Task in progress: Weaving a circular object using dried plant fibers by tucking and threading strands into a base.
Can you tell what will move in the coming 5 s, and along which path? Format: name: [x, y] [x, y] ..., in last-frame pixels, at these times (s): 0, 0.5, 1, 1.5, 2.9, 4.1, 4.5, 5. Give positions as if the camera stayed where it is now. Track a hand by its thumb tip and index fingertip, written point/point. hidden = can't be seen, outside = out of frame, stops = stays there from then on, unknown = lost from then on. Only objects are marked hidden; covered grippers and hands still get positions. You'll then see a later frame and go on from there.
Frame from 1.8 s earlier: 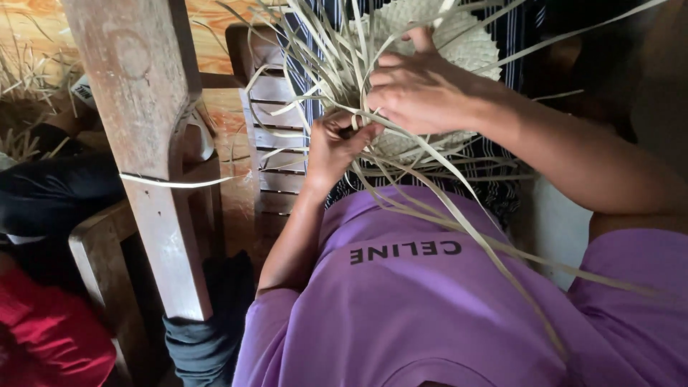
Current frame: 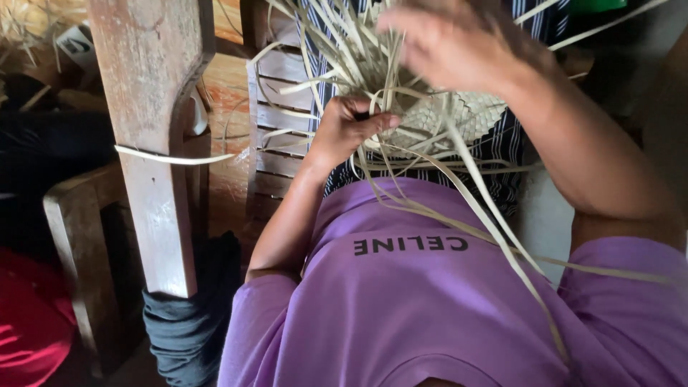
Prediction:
round woven straw piece with loose strands: [421, 86] [421, 66] [420, 73] [416, 71] [406, 78] [419, 76] [413, 75] [411, 77]
left hand: [398, 121]/[385, 135] [388, 112]/[389, 117] [393, 127]/[386, 144] [373, 106]/[374, 127] [388, 104]/[380, 130] [397, 127]/[380, 120] [393, 122]/[379, 120] [369, 104]/[371, 90]
right hand: [398, 75]/[385, 58] [400, 89]/[402, 107] [399, 5]/[433, 35] [392, 124]/[390, 100] [487, 8]/[498, 19] [518, 55]/outside [403, 112]/[397, 101] [367, 132]/[370, 115]

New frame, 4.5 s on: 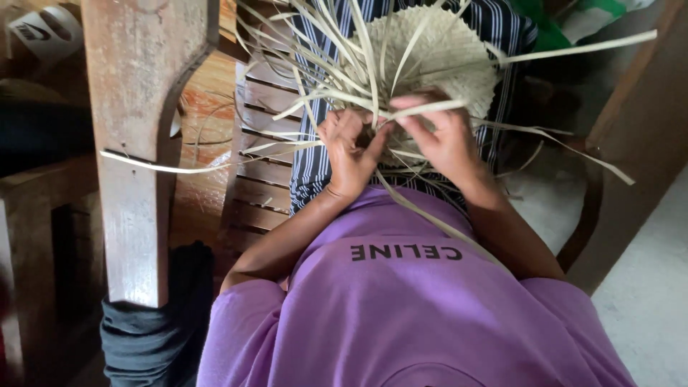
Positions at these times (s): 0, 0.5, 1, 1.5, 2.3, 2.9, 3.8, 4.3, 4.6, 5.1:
round woven straw piece with loose strands: [414, 84] [414, 84] [419, 86] [418, 92] [416, 94] [427, 82] [423, 96] stops
left hand: [392, 127]/[379, 123] [374, 105]/[376, 93] unknown
right hand: [401, 117]/[397, 106] [368, 133]/[373, 117] [364, 141]/[366, 106] [367, 142]/[360, 111] [374, 112]/[369, 108] [422, 99]/[417, 105] [431, 82]/[428, 86] [394, 102]/[406, 106] [391, 98]/[406, 103] [387, 130]/[393, 126]

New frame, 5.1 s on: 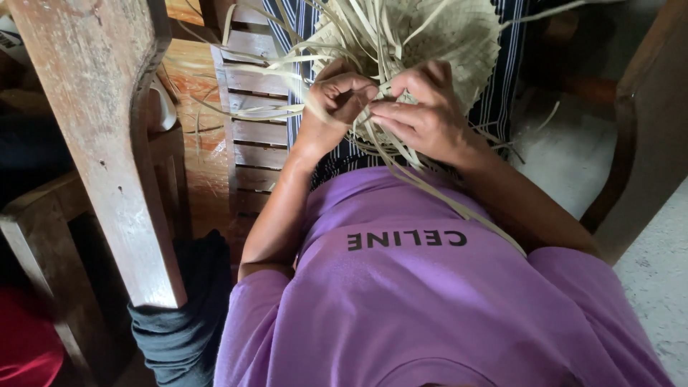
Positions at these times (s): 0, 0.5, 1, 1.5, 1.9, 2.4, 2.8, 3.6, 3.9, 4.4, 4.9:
left hand: [375, 95]/[376, 93] [367, 86]/[369, 95] [383, 92]/[378, 90] [380, 94]/[371, 100] [381, 96]/[370, 103] [385, 96]/[369, 111] [362, 87]/[369, 93] [388, 101]/[375, 103] [387, 103]/[362, 118] [379, 93]/[373, 97] [383, 89]/[358, 106]
right hand: [373, 110]/[379, 105] [384, 99]/[380, 83] [382, 91]/[380, 78] [362, 53]/[373, 50] [370, 69]/[376, 69] [362, 61]/[367, 64] [376, 108]/[375, 103] [373, 80]/[368, 74] [365, 41]/[364, 49] [368, 78]/[377, 75] [365, 70]/[379, 73]

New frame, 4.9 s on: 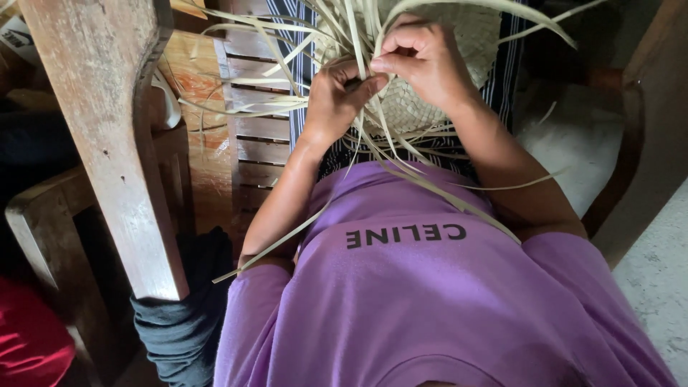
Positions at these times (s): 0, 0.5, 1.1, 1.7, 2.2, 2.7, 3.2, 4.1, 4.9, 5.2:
round woven straw piece with loose strands: [411, 56] [411, 57] [403, 58] [401, 62] [404, 60] [411, 58] [404, 52] [418, 47] [413, 78] [399, 68]
left hand: [387, 80]/[362, 97] [362, 60]/[347, 83] [365, 59]/[368, 67] [367, 70]/[361, 85] [371, 61]/[350, 93] [391, 87]/[361, 110] [391, 102]/[367, 93] [390, 76]/[388, 59] [404, 93]/[389, 58] [404, 92]/[379, 51]
right hand: [369, 61]/[383, 64] [369, 54]/[381, 63] [374, 59]/[373, 53] [356, 112]/[342, 82] [376, 61]/[381, 58] [393, 135]/[390, 129] unknown

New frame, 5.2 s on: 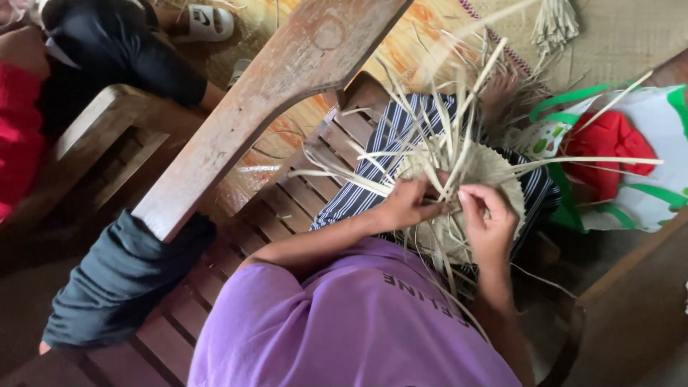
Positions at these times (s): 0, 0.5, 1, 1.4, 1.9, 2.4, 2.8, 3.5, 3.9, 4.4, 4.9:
round woven straw piece with loose strands: [458, 200] [465, 199] [464, 202] [459, 201] [458, 201] [467, 190] [467, 186] [466, 189] [473, 187] [476, 190] [484, 178]
left hand: [449, 216]/[450, 184] [433, 219]/[432, 210] [430, 203]/[429, 200] [426, 210]/[425, 207] [419, 204]/[419, 206] [389, 186]/[396, 179] [424, 203]/[417, 191] [402, 198]/[402, 195] [445, 205]/[439, 206] [456, 185]/[459, 187] [451, 178]/[460, 177]
right hand: [459, 191]/[459, 188] [449, 199]/[447, 195] [446, 211]/[439, 201] [440, 210]/[432, 207] [437, 212]/[432, 213] [427, 205]/[429, 202] [433, 209]/[437, 195] [424, 211]/[435, 194] [447, 192]/[450, 182] [466, 189]/[481, 169] [498, 200]/[499, 187]

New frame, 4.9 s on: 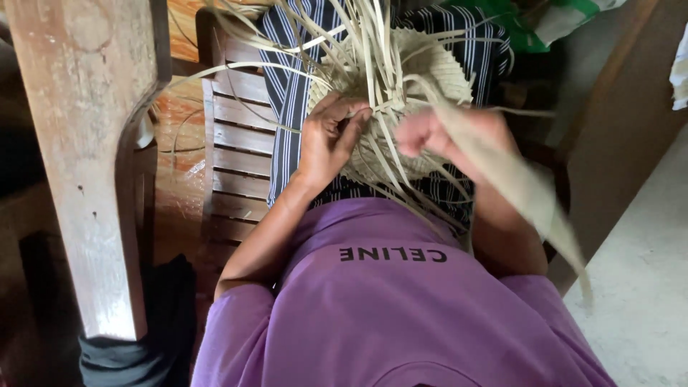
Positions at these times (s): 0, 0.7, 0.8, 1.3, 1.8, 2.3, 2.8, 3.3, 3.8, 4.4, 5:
left hand: [359, 116]/[368, 112] [366, 108]/[366, 113] [365, 107]/[366, 111] [364, 102]/[366, 105] [374, 98]/[368, 96] [385, 113]/[379, 103] [382, 117]/[374, 108] [383, 110]/[379, 113] [384, 108]/[375, 119] [373, 107]/[380, 110] [382, 120]/[372, 131]
right hand: [417, 136]/[408, 122] [366, 87]/[377, 85] [369, 89]/[379, 88] [366, 108]/[370, 102] [377, 110]/[384, 98] [382, 96]/[384, 96] [391, 24]/[415, 53] [380, 99]/[382, 98] [374, 75]/[377, 71] [374, 138]/[376, 135] [398, 118]/[393, 112]

